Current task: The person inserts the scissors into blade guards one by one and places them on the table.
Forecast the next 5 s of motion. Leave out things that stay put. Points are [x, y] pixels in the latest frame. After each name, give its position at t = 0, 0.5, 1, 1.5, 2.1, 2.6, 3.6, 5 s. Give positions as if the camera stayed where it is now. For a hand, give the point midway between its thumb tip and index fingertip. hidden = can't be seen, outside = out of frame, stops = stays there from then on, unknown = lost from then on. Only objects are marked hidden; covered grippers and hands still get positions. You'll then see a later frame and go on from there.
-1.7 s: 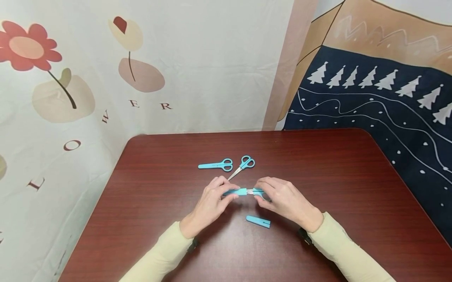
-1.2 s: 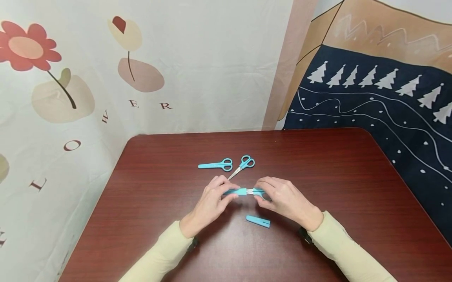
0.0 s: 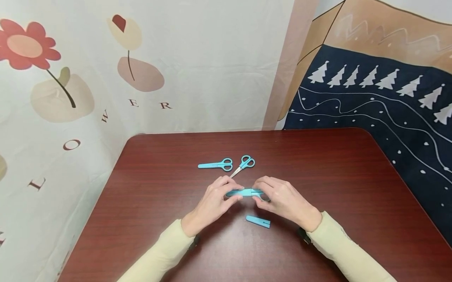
blue-handled scissors: [254, 192] [254, 192] [252, 194] [249, 194] [232, 192] [216, 185] [214, 181] [214, 180]
blue blade guard: [240, 193] [241, 193] [239, 194] [235, 194] [219, 191] [204, 185] [201, 181] [202, 181]
left hand: [237, 195] [235, 194] [234, 196] [232, 196] [214, 193] [200, 187] [198, 182] [197, 179]
right hand: [248, 195] [248, 195] [246, 196] [242, 197] [248, 190] [261, 186] [266, 187] [261, 183]

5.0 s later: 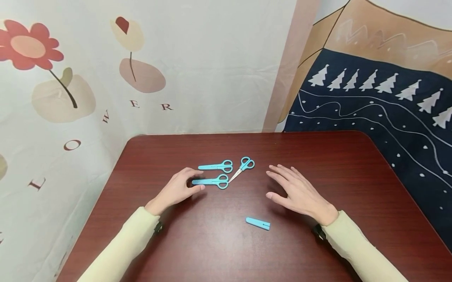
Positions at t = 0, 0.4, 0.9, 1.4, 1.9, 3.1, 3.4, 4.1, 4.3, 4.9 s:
blue-handled scissors: [242, 168] [242, 168] [242, 168] [242, 168] [240, 170] [262, 179] [267, 179] [283, 183] [288, 184] [300, 189]
left hand: [197, 180] [191, 182] [183, 187] [177, 194] [178, 196] [193, 195] [206, 199] [238, 210] [243, 211] [255, 220]
right hand: [261, 184] [251, 179] [241, 173] [235, 172] [236, 175] [258, 181] [263, 181] [279, 186] [285, 188] [296, 193]

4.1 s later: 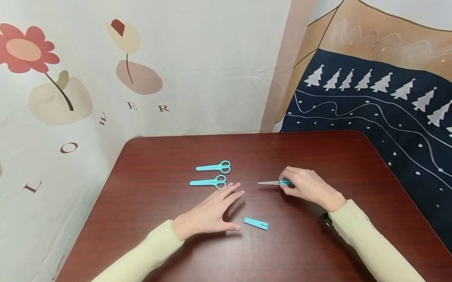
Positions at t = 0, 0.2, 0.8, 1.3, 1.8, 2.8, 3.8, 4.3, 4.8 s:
blue-handled scissors: [280, 183] [285, 184] [297, 189] [301, 188] [302, 190] [290, 185] [277, 190] [270, 194] [268, 195]
blue blade guard: [256, 223] [256, 223] [256, 223] [257, 224] [256, 222] [242, 195] [233, 191] stops
left hand: [236, 210] [240, 211] [253, 220] [253, 223] [251, 223] [236, 197] [227, 194] stops
right hand: [276, 186] [282, 187] [293, 193] [298, 192] [298, 194] [287, 190] [274, 194] [268, 197] [265, 198]

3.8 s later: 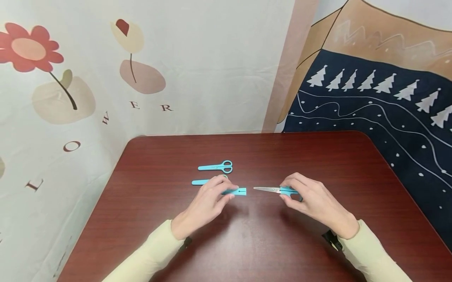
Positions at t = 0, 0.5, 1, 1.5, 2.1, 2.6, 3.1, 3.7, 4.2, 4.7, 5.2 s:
blue-handled scissors: [280, 190] [273, 194] [271, 195] [268, 195] [264, 195] [261, 195] [258, 196] stops
right hand: [276, 194] [270, 197] [268, 198] [265, 198] [261, 198] [258, 199] [254, 199] stops

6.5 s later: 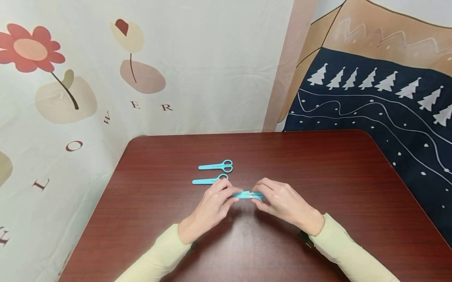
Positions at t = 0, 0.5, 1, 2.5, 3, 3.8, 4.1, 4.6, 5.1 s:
blue-handled scissors: [253, 195] [253, 196] [252, 197] [243, 200] [240, 197] [223, 197] [216, 197] stops
blue blade guard: [239, 195] [241, 196] [241, 197] [231, 201] [227, 198] [211, 197] [204, 197] stops
left hand: [234, 197] [235, 197] [236, 198] [229, 203] [224, 200] [208, 200] [201, 200] stops
right hand: [247, 198] [248, 199] [247, 199] [237, 202] [238, 195] [253, 185] [256, 185] unknown

